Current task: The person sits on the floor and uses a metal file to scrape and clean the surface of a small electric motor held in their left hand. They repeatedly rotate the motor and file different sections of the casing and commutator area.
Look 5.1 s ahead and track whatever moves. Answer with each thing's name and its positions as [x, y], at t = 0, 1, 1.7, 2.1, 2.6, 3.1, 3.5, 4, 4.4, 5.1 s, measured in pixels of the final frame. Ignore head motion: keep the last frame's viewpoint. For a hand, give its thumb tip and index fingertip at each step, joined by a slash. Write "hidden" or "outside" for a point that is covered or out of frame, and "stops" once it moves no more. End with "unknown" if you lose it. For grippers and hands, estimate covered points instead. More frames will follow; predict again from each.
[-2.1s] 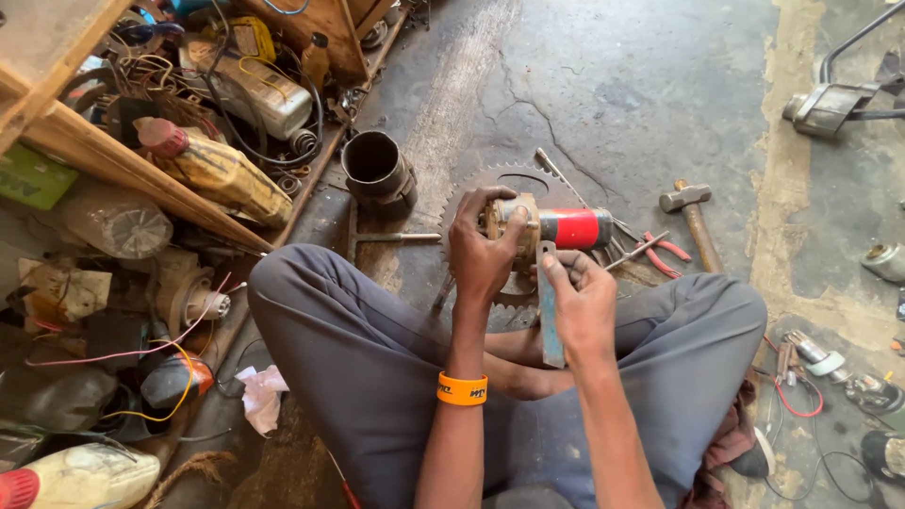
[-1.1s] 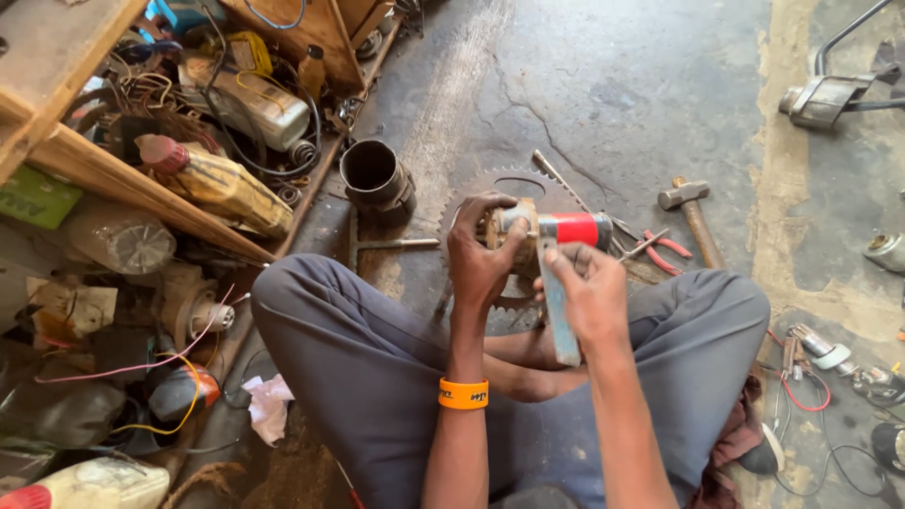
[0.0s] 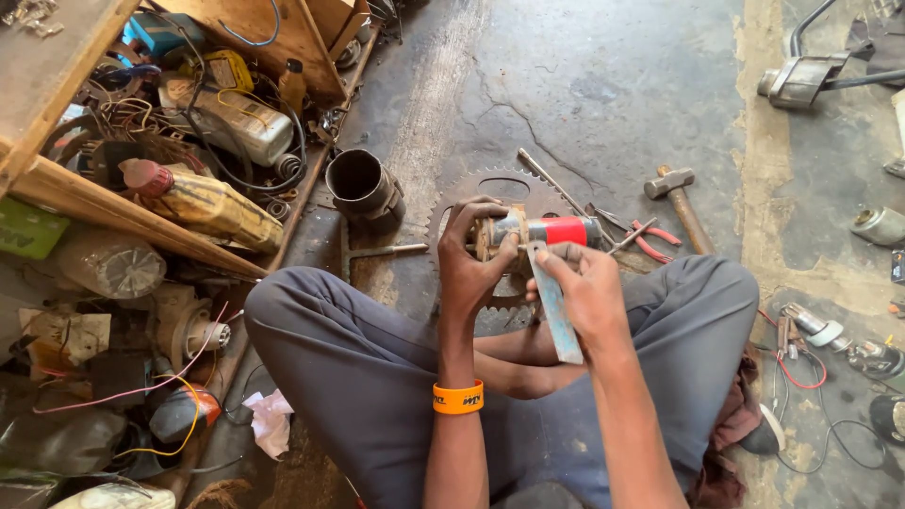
small electric motor with red band: [534, 233] [543, 241] [542, 247] [539, 242] [538, 247] [545, 246] [543, 247] [542, 250] [545, 225] [546, 217]
flat blue metal file blade: [554, 303] [565, 310] [615, 267] [567, 310] [602, 293] [574, 313] [562, 319] [576, 275] [577, 297] [564, 298]
left hand: [512, 238]/[502, 211] [518, 230]/[510, 218] [522, 233]/[513, 219] [521, 233]/[513, 221] [521, 234]/[513, 220] [524, 236]/[514, 220] [523, 242]/[516, 225] [530, 243]/[523, 223] [512, 216]/[506, 183] [518, 206]/[498, 165]
right hand: [540, 252]/[533, 255] [547, 262]/[542, 268] [625, 226]/[607, 218] [545, 259]/[540, 261] [620, 237]/[609, 240] [564, 270]/[559, 266] [547, 268]/[540, 280] [595, 212]/[580, 213] [571, 262]/[561, 243] [557, 272]/[551, 262]

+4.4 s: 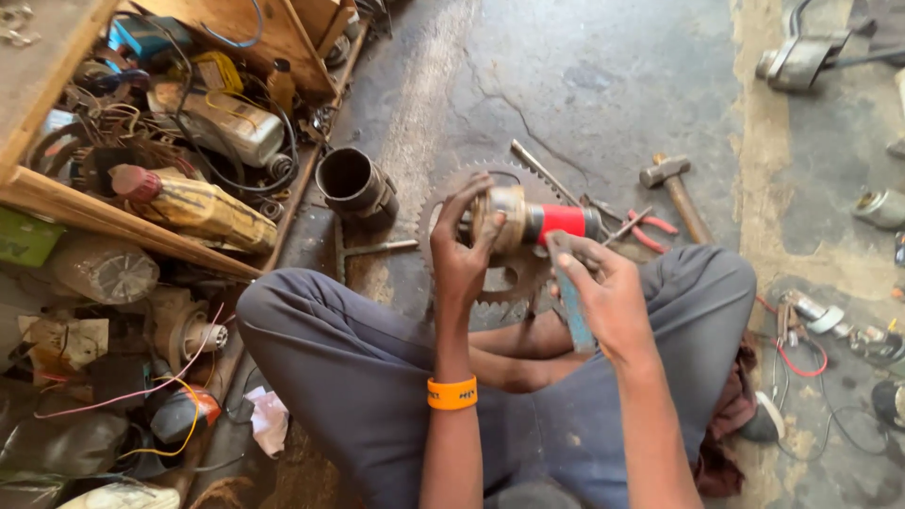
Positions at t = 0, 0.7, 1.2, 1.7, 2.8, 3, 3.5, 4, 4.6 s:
small electric motor with red band: [534, 222] [535, 214] [529, 192] [548, 181] [544, 201] [545, 206] [546, 202] [545, 204] [551, 213]
flat blue metal file blade: [570, 294] [558, 295] [562, 290] [558, 264] [544, 276] [542, 282] [540, 277] [537, 279] [545, 278]
left hand: [501, 214]/[493, 180] [506, 204]/[485, 162] [498, 165]/[484, 157] [522, 178]/[513, 155] [503, 183]/[501, 164] [504, 184]/[504, 164] [508, 190]/[507, 171] [504, 191]/[505, 170] [513, 201]/[516, 178]
right hand: [562, 259]/[553, 240] [550, 269]/[544, 258] [556, 257]/[549, 252] [553, 235]/[549, 234] [542, 233]/[541, 228] [542, 237]/[537, 233] [543, 230]/[535, 233] [539, 232]/[533, 232] [551, 230]/[551, 227]

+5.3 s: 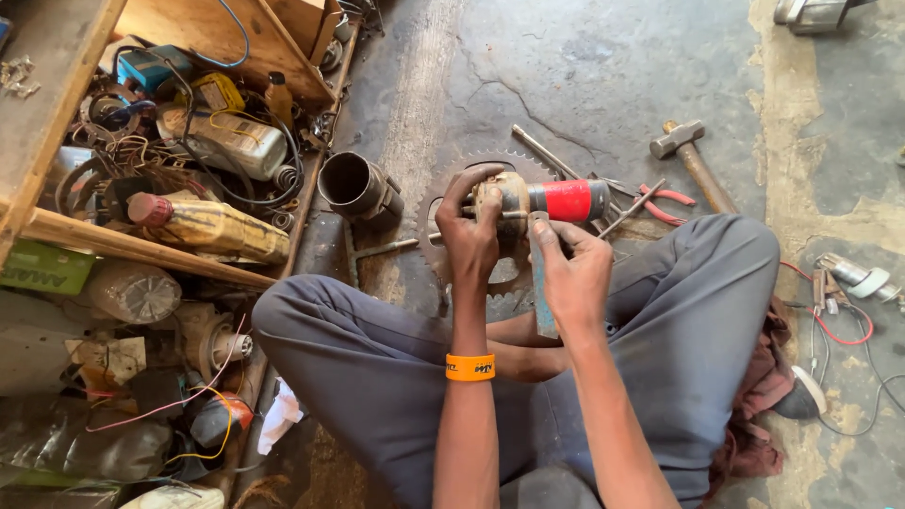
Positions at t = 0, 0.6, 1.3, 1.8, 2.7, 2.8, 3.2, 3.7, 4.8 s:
flat blue metal file blade: [542, 276] [541, 281] [547, 272] [556, 286] [547, 286] [544, 287] [545, 283] [549, 282] [559, 274]
left hand: [495, 193]/[498, 169] [494, 192]/[499, 171] [499, 203]/[504, 178] [495, 217]/[489, 179] [496, 189]/[491, 182] [495, 189]/[490, 183] [500, 196]/[492, 181] [509, 201]/[496, 184] [518, 209]/[508, 190]
right hand: [537, 223]/[529, 225] [533, 229]/[528, 232] [541, 219]/[534, 222] [540, 240]/[539, 253] [535, 233]/[532, 230] [536, 233]/[533, 230] [539, 230]/[537, 228] [543, 227]/[541, 231] [554, 221]/[553, 230]

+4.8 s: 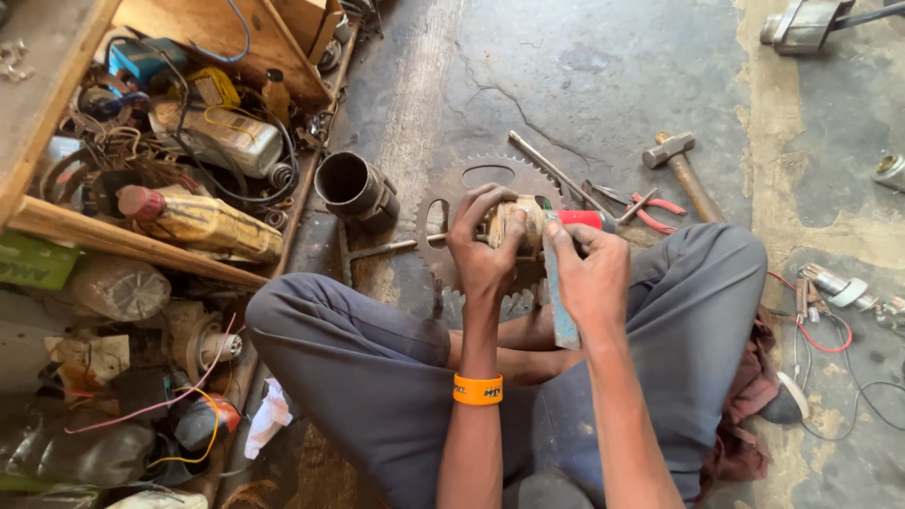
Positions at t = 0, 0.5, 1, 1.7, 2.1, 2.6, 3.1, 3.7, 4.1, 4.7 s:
flat blue metal file blade: [557, 281] [560, 277] [595, 278] [590, 218] [587, 217] [579, 216] [576, 218] [582, 222] [582, 228] [584, 238]
left hand: [519, 215]/[509, 196] [522, 215]/[513, 197] [518, 211]/[517, 185] [517, 204]/[517, 178] [516, 198]/[517, 177] [516, 192]/[517, 175] [515, 184]/[513, 169] [517, 177]/[519, 164] [518, 175]/[518, 166] [522, 169]/[523, 164]
right hand: [554, 228]/[552, 238] [556, 223]/[553, 235] [575, 227]/[566, 223] [567, 210]/[567, 196] [564, 209]/[566, 195] [563, 211]/[566, 191] [563, 216]/[564, 195] [566, 220]/[561, 198] [567, 219]/[567, 197] [567, 227]/[561, 203]

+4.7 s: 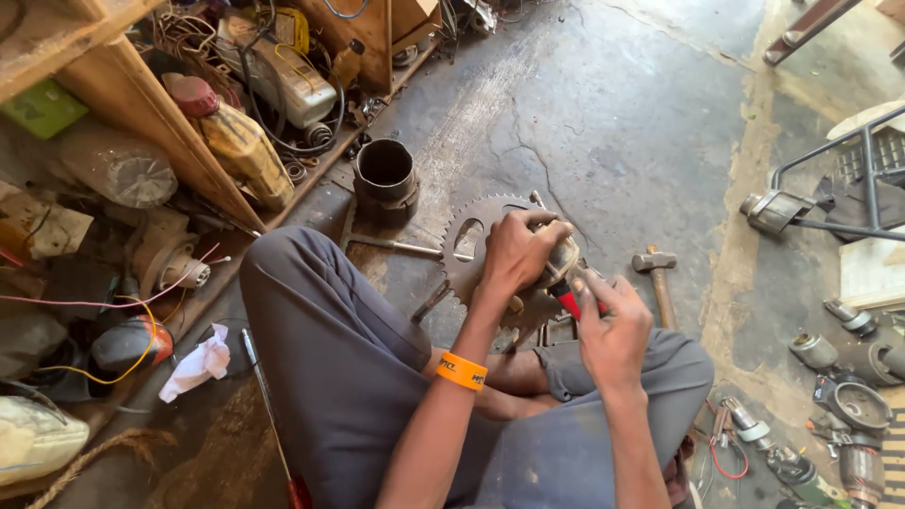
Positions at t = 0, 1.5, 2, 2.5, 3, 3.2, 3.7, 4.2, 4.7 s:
small electric motor with red band: [561, 279] [560, 265] [563, 226] [562, 256] [566, 284] stops
flat blue metal file blade: [597, 300] [630, 337] [658, 315] [738, 373] [664, 427] [684, 432] [641, 303] [652, 284] [645, 271]
left hand: [566, 223]/[558, 220] [539, 236]/[548, 222] [560, 230]/[552, 215] [541, 228]/[547, 219] [545, 244]/[550, 234] [549, 248]/[555, 237] [555, 256]/[563, 242] [559, 254]/[565, 243] [553, 244]/[555, 235]
right hand: [586, 285]/[588, 264] [638, 316]/[642, 296] [651, 297]/[653, 297] [727, 334]/[729, 342] [650, 406]/[676, 392] [664, 389]/[667, 385] [608, 273]/[592, 266] [608, 267]/[602, 265] [598, 259]/[593, 261]

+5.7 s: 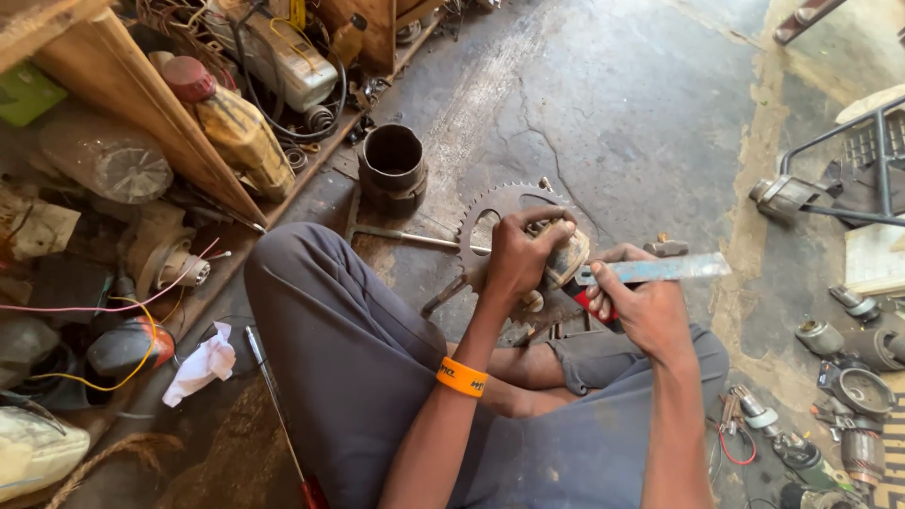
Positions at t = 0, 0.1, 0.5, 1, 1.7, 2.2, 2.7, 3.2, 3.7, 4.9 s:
small electric motor with red band: [574, 277] [574, 278] [574, 277] [570, 258] [572, 268] [567, 259] [566, 260] [569, 255] [574, 267] [583, 282]
flat blue metal file blade: [653, 270] [655, 264] [657, 266] [638, 271] [656, 273] [637, 282] [632, 280] [632, 277] [655, 284] [667, 249]
left hand: [568, 227]/[568, 218] [568, 226]/[567, 217] [566, 222]/[564, 214] [565, 221]/[561, 214] [568, 217]/[560, 209] [564, 216]/[560, 211] [565, 214]/[561, 213] [566, 214]/[562, 210] [571, 209]/[561, 203] [575, 225]/[573, 217]
right hand: [597, 262]/[593, 266] [598, 259]/[594, 264] [601, 255]/[598, 259] [590, 268]/[588, 270] [596, 259]/[595, 260] [583, 269]/[582, 267] [583, 270]/[583, 268] [580, 269]/[582, 270] [601, 263]/[599, 263] [602, 248]/[599, 252]

